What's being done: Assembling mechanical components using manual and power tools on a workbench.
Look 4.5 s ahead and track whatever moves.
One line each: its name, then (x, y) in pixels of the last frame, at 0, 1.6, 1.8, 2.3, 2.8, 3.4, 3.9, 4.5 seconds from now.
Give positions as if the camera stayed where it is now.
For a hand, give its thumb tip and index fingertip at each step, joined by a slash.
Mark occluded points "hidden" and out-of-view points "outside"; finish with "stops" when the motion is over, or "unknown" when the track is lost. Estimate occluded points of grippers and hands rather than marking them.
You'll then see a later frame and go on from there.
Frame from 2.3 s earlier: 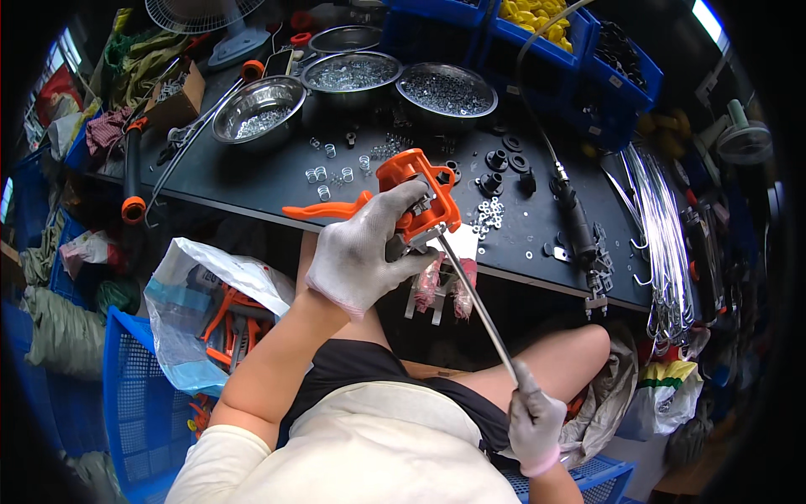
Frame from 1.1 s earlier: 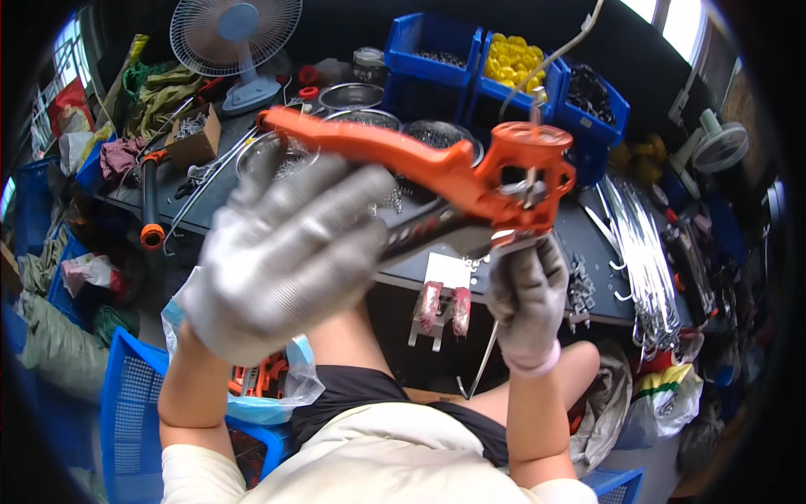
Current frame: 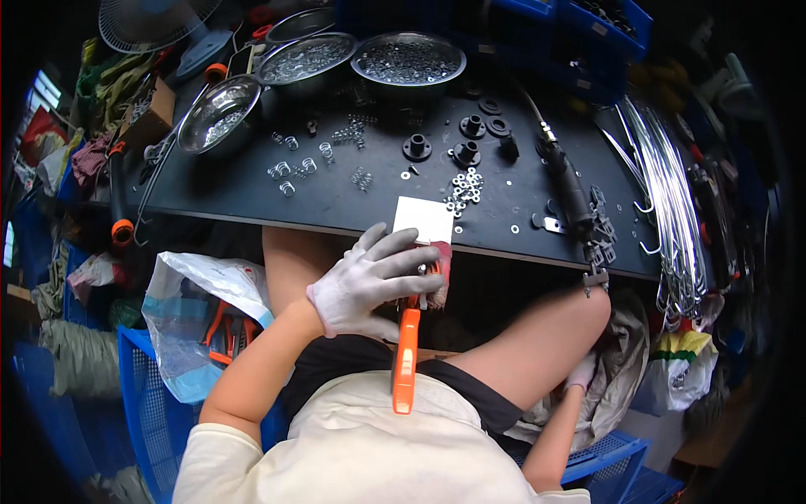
orange caulking gun handle: (408, 328) (405, 318) (405, 318) (405, 318) (389, 316) (380, 323) (398, 338) (398, 331)
orange ring cap: hidden (502, 311) (475, 342) (475, 371) (501, 118) (575, 239) (464, 316) (475, 252)
flat black ring washer: hidden (480, 119) (480, 119) (480, 119) (491, 153) (506, 208) (416, 269) (421, 271)
left hand: (400, 340)/(438, 283) (339, 132)/(336, 120) (346, 117)/(350, 106) (324, 111)/(329, 85) (402, 282)/(407, 248) (405, 286)/(426, 244) (429, 304)/(415, 236) (428, 300)/(414, 244)
right hand: (579, 346)/(583, 343) (460, 317)/(453, 309) (445, 334)/(437, 333) (460, 348)/(447, 350) (492, 114)/(504, 114) (526, 194)/(520, 171) (440, 294)/(427, 281) (481, 296)/(475, 277)

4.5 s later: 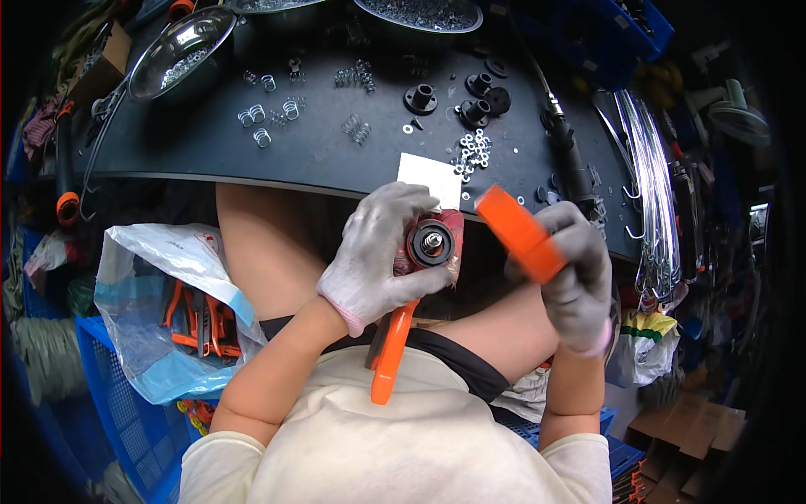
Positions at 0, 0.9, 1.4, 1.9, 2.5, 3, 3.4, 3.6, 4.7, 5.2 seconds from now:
orange ring cap: (519, 233) (439, 242) (432, 247) (438, 243) (439, 240) (432, 239) (446, 233) (444, 235) (442, 239) (440, 244)
black flanged nut: (496, 101) (509, 135) (453, 239) (440, 242) (442, 237) (440, 235) (452, 231) (447, 232) (437, 240) (438, 244)
black pneumatic screwdriver: (570, 164) (570, 164) (570, 164) (570, 164) (570, 164) (570, 164) (570, 164) (570, 164) (595, 161) (617, 217)
left hand: (440, 275)/(427, 210) (443, 279)/(438, 205) (456, 277)/(443, 204) (455, 278)/(444, 204) (457, 273)/(441, 200) (450, 270)/(432, 196) (392, 265)/(385, 247) (392, 272)/(383, 253) (450, 282)/(441, 195) (450, 288)/(446, 209)
right hand: (522, 283)/(516, 261) (514, 146)/(497, 138) (466, 211)/(463, 194) (474, 258)/(444, 237) (493, 265)/(447, 237) (488, 259)/(440, 233) (383, 329)/(380, 286) (383, 314)/(387, 290) (581, 161)/(594, 157) (685, 175)/(640, 105)

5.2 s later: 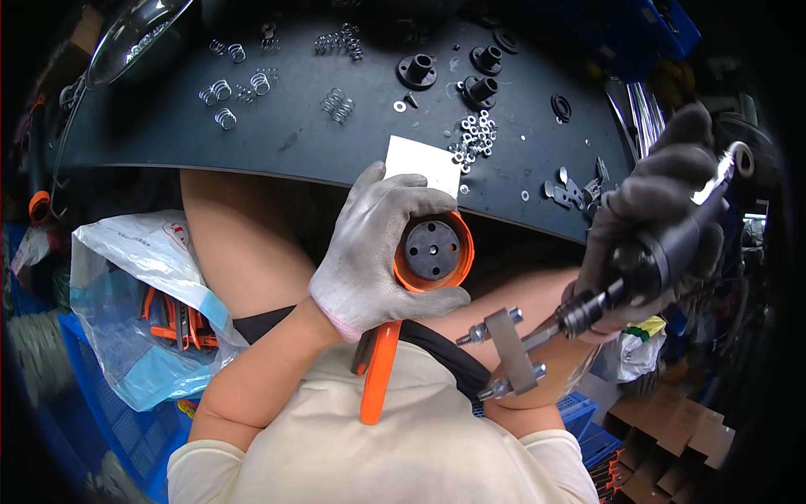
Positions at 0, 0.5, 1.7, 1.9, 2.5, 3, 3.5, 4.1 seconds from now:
orange caulking gun handle: (389, 328) (387, 335) (384, 337) (383, 339) (415, 334) (425, 317) stops
black flanged nut: (432, 249) (430, 250) (402, 284) (396, 289) (424, 250) (436, 254) stops
black pneumatic screwdriver: (649, 258) (618, 209) (629, 230) (639, 251) (656, 123) (606, 169) stops
left hand: (442, 295)/(443, 208) (445, 294)/(442, 203) (465, 282)/(445, 198) (457, 276)/(440, 194) (444, 272)/(399, 204) (371, 261)/(373, 244) (330, 258)/(331, 241) (391, 124)/(380, 116)
right hand: (725, 225)/(686, 125) (688, 200)/(657, 138) (587, 184)/(594, 59) (625, 219)/(609, 85) (636, 127)/(650, 122) (430, 311)/(427, 269) (552, 227)/(536, 203) (595, 78)/(606, 83)

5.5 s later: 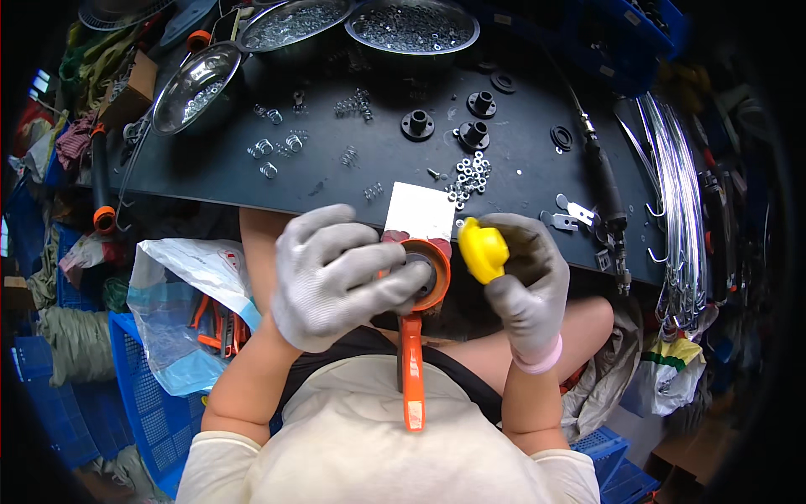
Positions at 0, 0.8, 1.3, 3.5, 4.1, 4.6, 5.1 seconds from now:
orange caulking gun handle: (411, 328) (410, 344) (410, 344) (422, 396) outside (680, 374) (721, 312)
hooked steel rod: hidden hidden hidden hidden (521, 480) (630, 371) (661, 314)
orange ring cap: (418, 275) (423, 272) (428, 271) hidden hidden (694, 390) (740, 301)
yellow plunger disc: (482, 249) (423, 274) (426, 272) (464, 381) hidden hidden hidden
left hand: (408, 302)/(408, 263) (443, 297)/(435, 244) (451, 308)/(436, 248) (330, 289)/(285, 207) (383, 392)/(396, 340) (432, 299)/(397, 279) (483, 353)/(477, 365)
right hand: (469, 283)/(479, 224) (498, 190)/(502, 185) (453, 295)/(440, 273) (436, 348)/(454, 336) unknown

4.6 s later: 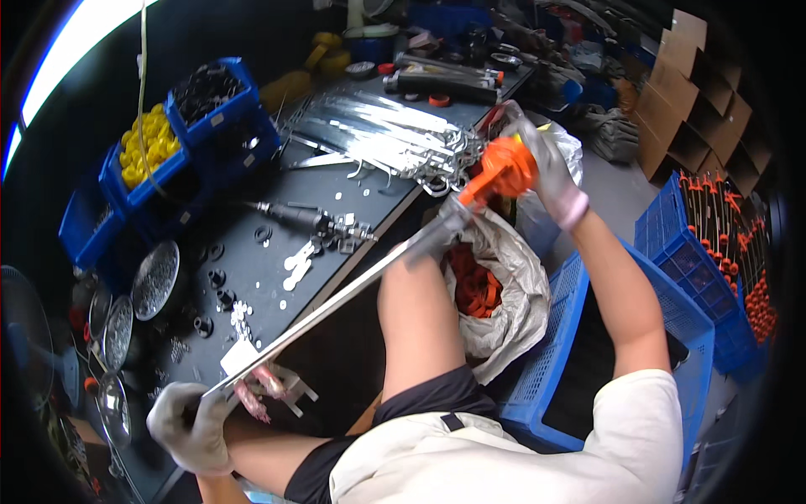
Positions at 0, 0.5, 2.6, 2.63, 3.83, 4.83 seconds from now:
orange caulking gun handle: (485, 186) (393, 147) hidden hidden hidden hidden
hooked steel rod: (346, 292) (341, 238) hidden hidden hidden hidden
orange ring cap: (510, 166) (404, 113) hidden hidden hidden hidden
orange caulking gun handle: hidden hidden outside outside (212, 471) (211, 438)
left hand: (216, 395)/(206, 401) (269, 391)/(294, 397) outside outside/(234, 503) (213, 494)/(205, 472) (227, 444)/(209, 431)
right hand: (524, 135)/(503, 131) (365, 222)/(395, 167) outside outside (222, 394)/(226, 383) (226, 430)/(222, 423)

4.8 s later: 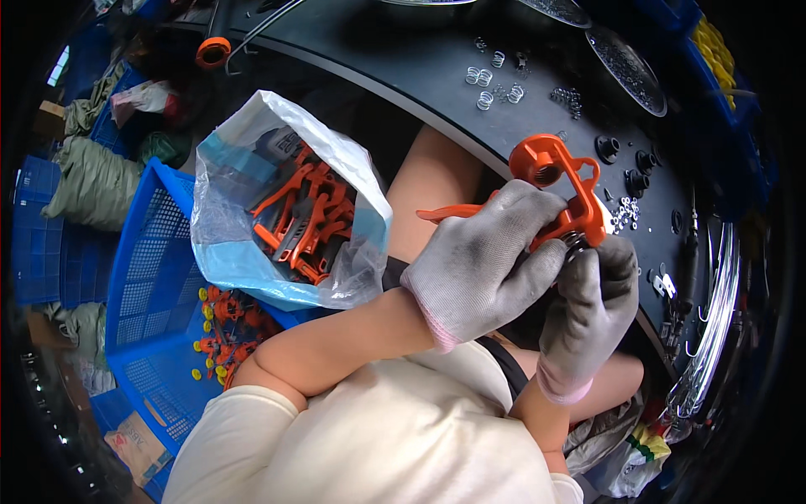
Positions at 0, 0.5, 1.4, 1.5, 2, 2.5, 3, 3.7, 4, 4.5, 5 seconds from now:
orange caulking gun handle: (542, 208) (496, 214) (497, 204) (497, 206) (502, 219) (497, 211) (568, 242) (532, 213) (515, 207) (515, 212) (468, 220)
steel coil spring: (573, 243) (480, 236) (480, 212) (480, 216) (487, 226) (481, 230) (575, 277) (545, 251) (523, 244) hidden hidden
metal release plate: hidden hidden hidden hidden hidden (700, 304) (586, 346) (549, 297) (520, 278) (522, 264) (466, 265)
left hand: (545, 246)/(553, 205) (500, 220)/(494, 219) (494, 203)/(492, 202) (493, 205)/(491, 205) (500, 216)/(498, 214) (504, 221)/(505, 208) (555, 280)/(559, 255) (529, 250)/(531, 234) (501, 237)/(512, 221) (497, 241)/(509, 223) (466, 302)/(469, 230)
right hand: (574, 254)/(583, 247) (623, 288)/(634, 272) (678, 290)/(693, 276) (679, 290)/(694, 274) (675, 282)/(681, 281) (700, 306)/(696, 294) (572, 341)/(574, 334) (571, 282)/(553, 268) (532, 279)/(518, 268) (541, 261)/(522, 264) (527, 241)/(521, 239)

